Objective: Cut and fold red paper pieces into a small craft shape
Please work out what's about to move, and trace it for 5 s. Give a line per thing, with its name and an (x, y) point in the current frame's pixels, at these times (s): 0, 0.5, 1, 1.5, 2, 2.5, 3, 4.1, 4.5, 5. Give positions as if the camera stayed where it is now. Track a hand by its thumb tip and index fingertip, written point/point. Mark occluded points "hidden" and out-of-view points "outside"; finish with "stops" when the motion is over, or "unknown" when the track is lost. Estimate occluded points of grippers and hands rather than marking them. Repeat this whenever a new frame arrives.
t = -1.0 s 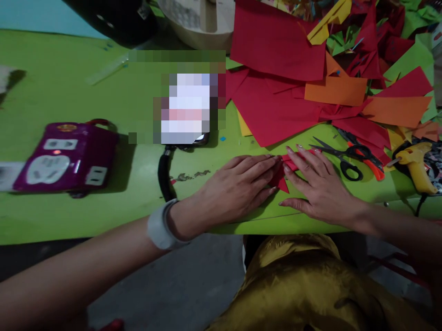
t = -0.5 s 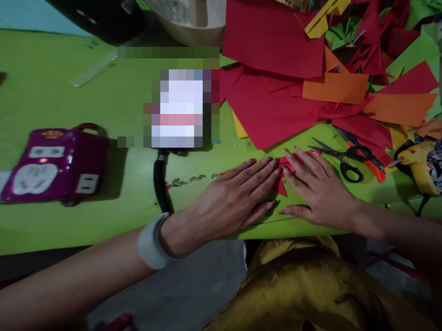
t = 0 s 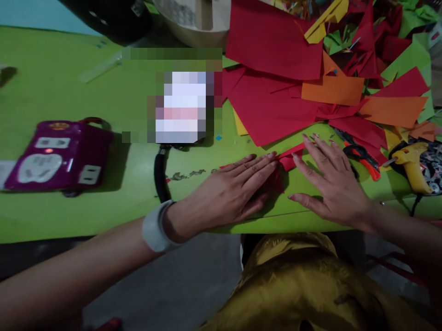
left hand: (267, 194)/(283, 163) (269, 192)/(282, 168) (273, 196)/(286, 167) (275, 197)/(285, 169) (270, 189)/(284, 160) (264, 179)/(277, 160) (266, 177)/(274, 164) (262, 179)/(274, 175) (266, 185)/(277, 172) (269, 203)/(277, 171)
right hand: (290, 196)/(287, 159) (282, 205)/(280, 170) (297, 175)/(290, 168) (289, 164)/(294, 164) (286, 192)/(285, 178) (284, 179)/(285, 182) (285, 177)/(280, 171) (281, 180)/(277, 166) (277, 179)/(277, 163) (277, 190)/(278, 175)

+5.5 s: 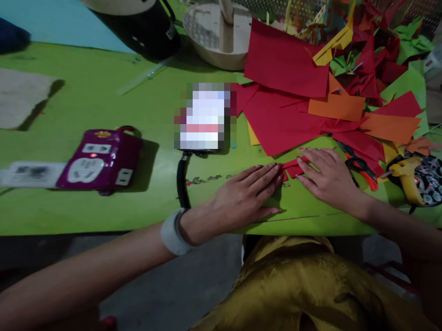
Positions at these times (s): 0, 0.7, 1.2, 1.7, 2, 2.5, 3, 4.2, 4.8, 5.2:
folded red paper piece: (285, 171) (289, 172) (291, 176) (298, 179) stops
left hand: (279, 208)/(285, 178) (287, 210)/(284, 184) (280, 185)/(289, 180) (294, 195)/(302, 168) (294, 193)/(303, 168) (294, 193)/(301, 169) (293, 194)/(306, 167) (291, 193)/(306, 170) (291, 194)/(308, 168) (291, 195)/(303, 169)
right hand: (299, 176)/(293, 162) (305, 171)/(296, 167) (307, 169)/(297, 171) (311, 172)/(303, 172) (313, 170)/(303, 172) (313, 169)/(298, 173) (304, 167)/(302, 168) (301, 165)/(298, 163) (306, 163)/(298, 157) (305, 165)/(297, 161)

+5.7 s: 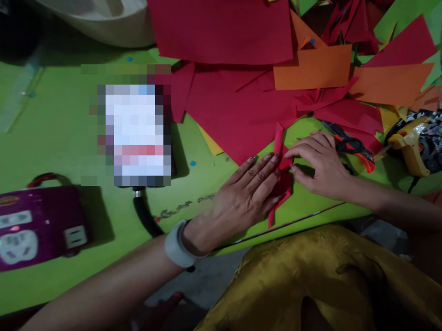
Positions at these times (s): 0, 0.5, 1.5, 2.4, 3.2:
left hand: (278, 194)/(283, 171) (281, 193)/(282, 172) (278, 194)/(288, 168) (282, 191)/(286, 162) (272, 193)/(280, 186)
right hand: (294, 164)/(283, 160) (291, 168)/(287, 167) (288, 161)/(277, 154) (286, 178)/(289, 168) (287, 176)/(273, 172)

